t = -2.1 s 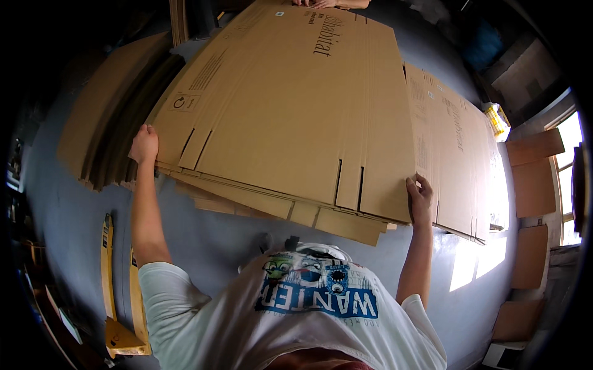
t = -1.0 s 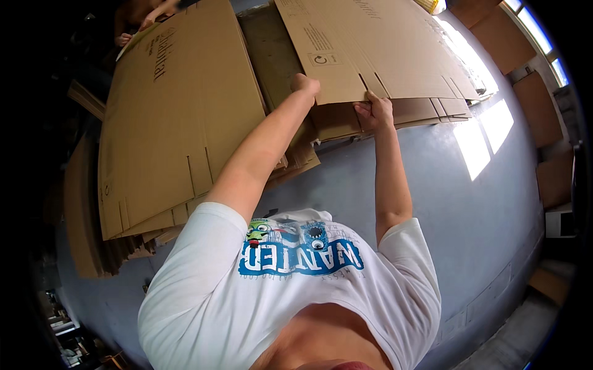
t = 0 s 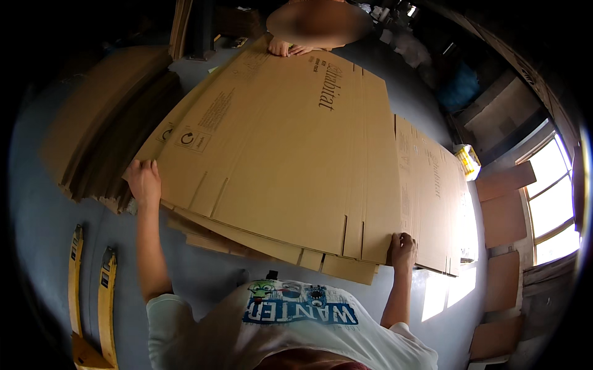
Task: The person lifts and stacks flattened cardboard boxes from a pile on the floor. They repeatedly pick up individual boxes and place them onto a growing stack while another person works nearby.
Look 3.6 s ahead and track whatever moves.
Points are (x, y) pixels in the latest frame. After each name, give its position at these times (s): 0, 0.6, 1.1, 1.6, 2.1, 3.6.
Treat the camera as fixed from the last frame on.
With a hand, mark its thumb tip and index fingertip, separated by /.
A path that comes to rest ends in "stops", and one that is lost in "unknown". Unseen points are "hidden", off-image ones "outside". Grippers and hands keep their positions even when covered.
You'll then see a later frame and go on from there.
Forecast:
flattened cardboard box: (287, 153) (280, 154) (284, 150) (292, 149) (404, 165) (434, 196)
flattened cardboard box: hidden hidden hidden hidden (289, 124) (282, 162)
left hand: (155, 160)/(149, 164) (153, 151)/(147, 158) (154, 144)/(148, 152) (159, 139)/(158, 145) (307, 148)/(304, 143) (162, 161)/(152, 160)
right hand: (398, 234)/(404, 235) (401, 225)/(403, 227) (397, 227)/(397, 226) (404, 228)/(400, 223) (490, 260)/(480, 246) (390, 240)/(401, 236)

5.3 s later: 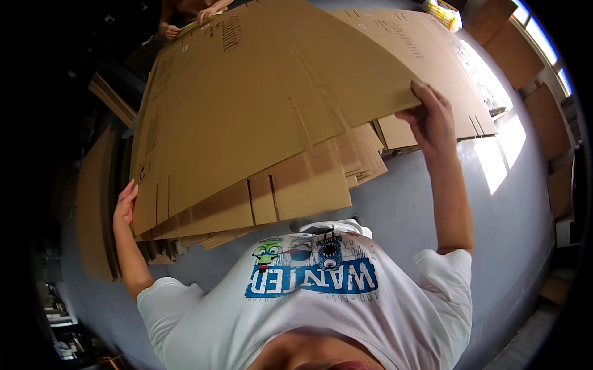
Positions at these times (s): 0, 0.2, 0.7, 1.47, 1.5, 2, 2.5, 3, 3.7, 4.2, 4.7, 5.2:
flattened cardboard box: (255, 102) (332, 70) (425, 64) (391, 62) (391, 62) (391, 62) (391, 62) (391, 62) (391, 62) hidden hidden hidden
flattened cardboard box: hidden hidden (230, 117) (234, 135) (232, 135) (196, 151) (194, 147) (200, 136) (366, 79) (425, 72) (402, 67) (365, 64)
flattened cardboard box: hidden hidden hidden hidden hidden hidden hidden hidden (233, 118) (233, 118) (233, 118) (217, 133)
left hand: (136, 186)/(139, 177) (183, 146)/(183, 139) (377, 92)/(368, 90) (142, 206)/(134, 210) (141, 208)/(135, 212) (136, 203)/(131, 206) (132, 201)/(131, 205) (133, 197)/(134, 203) (232, 118)/(228, 110) (397, 118)/(390, 116) (157, 188)/(144, 188) (147, 201)/(135, 211)
right hand: (418, 83)/(405, 82) (504, 76)/(494, 69) (421, 108)/(416, 109) (392, 145)/(396, 143) (379, 147)/(385, 143) (359, 143)/(371, 140) (346, 149)/(356, 141) (350, 148)/(348, 142) (524, 127)/(508, 106) (427, 126)/(425, 128) (424, 145)/(424, 144) (345, 137)/(357, 134)

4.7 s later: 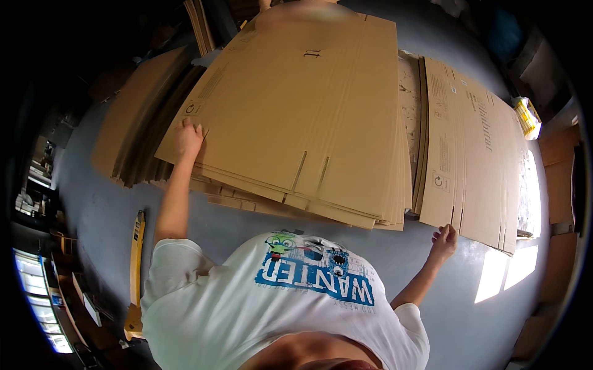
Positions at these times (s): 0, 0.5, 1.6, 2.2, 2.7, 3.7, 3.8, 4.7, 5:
flattened cardboard box: (468, 148) (440, 130) (440, 130) (440, 130) (440, 130) (440, 130) (440, 130) (440, 130) hidden
flattened cardboard box: (292, 116) (278, 111) (274, 102) (277, 102) (280, 101) (282, 99) (281, 99) (492, 151) (483, 167)
left hand: (199, 126)/(188, 119) (183, 132)/(168, 133) (173, 122)/(169, 128) (171, 124)/(168, 130) (171, 124)/(168, 129) (171, 123)/(168, 128) (170, 122)/(167, 127) (435, 152)/(431, 153) (444, 182)/(442, 179)
right hand: (447, 226)/(447, 225) (387, 181)/(398, 185) (396, 177)/(402, 180) (396, 175)/(402, 179) (395, 175)/(402, 178) (393, 176)/(403, 178) (393, 177)/(401, 176) (467, 188)/(458, 184) (447, 208)/(442, 211)

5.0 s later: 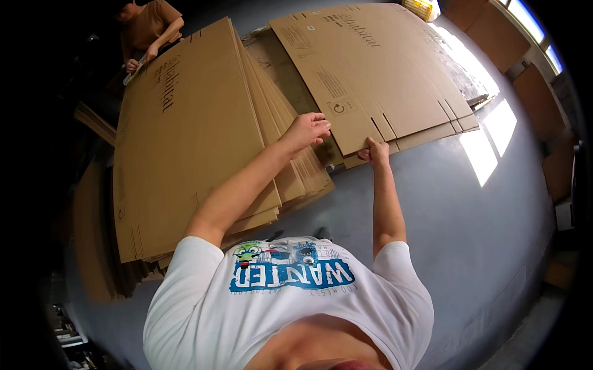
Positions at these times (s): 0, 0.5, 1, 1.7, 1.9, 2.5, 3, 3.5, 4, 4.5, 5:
flattened cardboard box: (375, 74) (334, 66) (313, 73) (313, 73) (313, 73) (313, 73) (313, 73) hidden hidden hidden hidden
flattened cardboard box: (185, 139) (185, 139) (181, 164) (183, 160) (178, 172) (175, 163) (226, 118) (361, 63) (355, 66) (355, 72) (355, 72)
flattened cardboard box: hidden hidden hidden hidden hidden hidden hidden (176, 163) (176, 163) (175, 173) (192, 166)
left hand: (328, 123)/(328, 120) (127, 230)/(118, 233) (121, 236)/(119, 244) (116, 232)/(118, 236) (117, 234)/(118, 238) (119, 232)/(118, 236) (134, 201)/(138, 196) (317, 119)/(314, 122) (146, 203)/(140, 197) (124, 239)/(119, 244) (124, 228)/(119, 236)
right hand: (368, 136)/(366, 141) (356, 142)/(354, 152) (269, 164)/(285, 166) (278, 158)/(279, 155) (272, 161)/(275, 156) (263, 171)/(268, 157) (452, 93)/(423, 78) (354, 116)/(351, 118) (363, 140)/(362, 149) (266, 175)/(275, 173) (263, 188)/(277, 184)

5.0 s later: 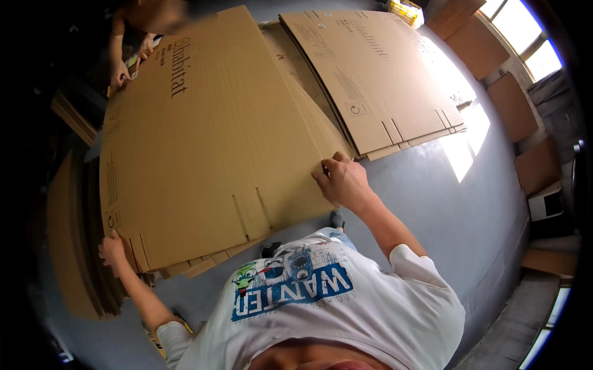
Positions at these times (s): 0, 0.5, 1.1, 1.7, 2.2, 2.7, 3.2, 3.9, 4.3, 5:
flattened cardboard box: (204, 153) (190, 116) (190, 116) (190, 116) (201, 156) (241, 126) (408, 73) (384, 77) (362, 74) (362, 74)
flattened cardboard box: hidden hidden hidden hidden hidden hidden (209, 135) (209, 135) (198, 152) (190, 151)
left hand: (114, 227)/(107, 237) (277, 136)/(264, 117) (287, 138)/(269, 123) (141, 192)/(130, 198) (103, 240)/(105, 251) (105, 235)/(112, 243) (353, 94)/(349, 98) (340, 95)/(333, 83) (121, 238)/(117, 247) (115, 233)/(116, 243)
right hand: (317, 174)/(326, 171) (332, 60)/(336, 51) (314, 29)/(317, 30) (309, 114)/(309, 115) (317, 163)/(334, 160) (400, 104)/(392, 93) (423, 112)/(413, 111) (411, 147)/(409, 156) (351, 162)/(357, 157) (346, 149)/(351, 155)

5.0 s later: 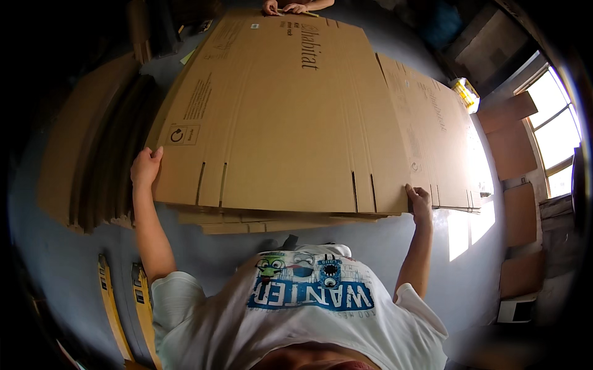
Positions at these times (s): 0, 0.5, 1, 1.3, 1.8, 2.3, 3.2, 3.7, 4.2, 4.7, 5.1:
flattened cardboard box: (283, 120) (290, 119) (382, 103) (455, 137) (437, 149) (433, 133) stops
flattened cardboard box: hidden hidden hidden (299, 110) (299, 110) (299, 110) (279, 124) (277, 129) (282, 129) (281, 125) (278, 123)
left hand: (161, 148)/(152, 159) (158, 147)/(155, 155) (233, 120)/(224, 114) (421, 136)/(412, 130) (426, 179)/(423, 175) (170, 150)/(156, 148) (147, 145)/(140, 150) stops
right hand: (408, 185)/(407, 192) (420, 183)/(414, 186) (515, 164)/(508, 158) (467, 176)/(456, 174) (422, 191)/(419, 196) (419, 200)/(418, 199) (396, 177)/(398, 180) stops

